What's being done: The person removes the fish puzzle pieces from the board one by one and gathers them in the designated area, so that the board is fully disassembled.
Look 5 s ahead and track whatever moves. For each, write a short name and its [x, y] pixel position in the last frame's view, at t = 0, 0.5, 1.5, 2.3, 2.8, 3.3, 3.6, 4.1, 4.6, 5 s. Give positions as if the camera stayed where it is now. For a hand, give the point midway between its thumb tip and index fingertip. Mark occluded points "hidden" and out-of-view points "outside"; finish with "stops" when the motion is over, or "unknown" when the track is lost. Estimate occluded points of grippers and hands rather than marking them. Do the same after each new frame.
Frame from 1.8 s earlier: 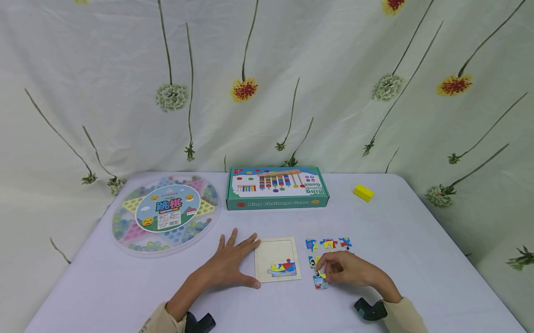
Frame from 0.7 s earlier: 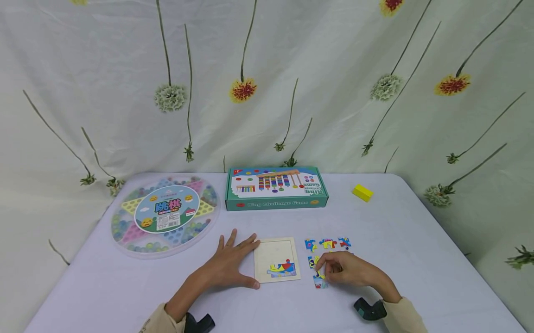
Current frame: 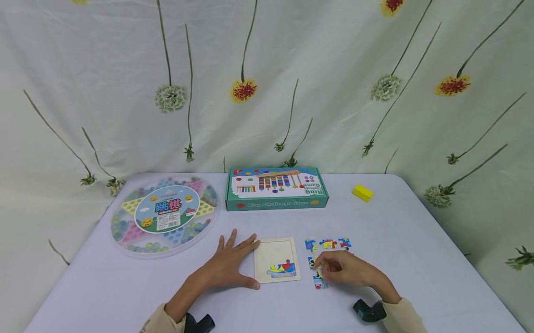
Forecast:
right hand: [307, 273] [294, 261] [273, 267] stops

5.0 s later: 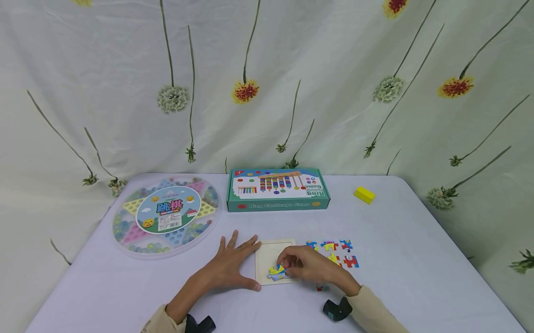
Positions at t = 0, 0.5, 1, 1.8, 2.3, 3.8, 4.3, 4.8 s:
yellow and blue puzzle piece: [277, 273] [277, 272] [279, 271] [298, 267] [315, 269] [340, 281] stops
right hand: [271, 269] [272, 266] [274, 265] [293, 264] [310, 266] [337, 278] stops

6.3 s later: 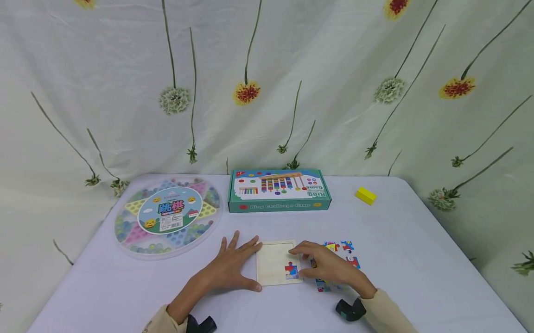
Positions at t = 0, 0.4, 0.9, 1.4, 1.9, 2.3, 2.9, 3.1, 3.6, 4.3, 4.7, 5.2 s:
red and blue corner puzzle piece: [291, 271] [291, 271] [292, 271] [291, 271] [290, 269] [290, 269] [289, 269] [291, 267] [304, 266] [323, 266] [335, 271] [352, 276]
right hand: [282, 263] [281, 267] [281, 269] [281, 267] [279, 268] [278, 268] [277, 268] [278, 267] [292, 266] [312, 266] [326, 268] [340, 273]

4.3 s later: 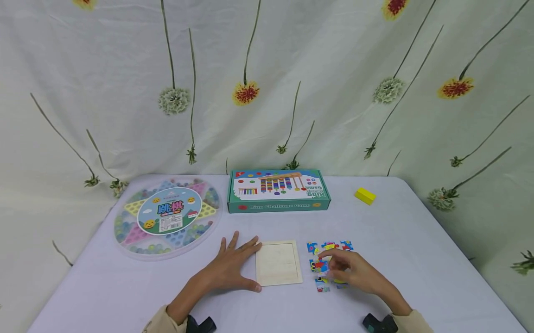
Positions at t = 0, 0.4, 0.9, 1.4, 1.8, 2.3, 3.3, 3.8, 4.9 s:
red and blue corner puzzle piece: [322, 266] [335, 271] [351, 276] [360, 279] stops
right hand: [311, 266] [325, 268] [340, 273] [349, 275] [349, 277] [349, 278] stops

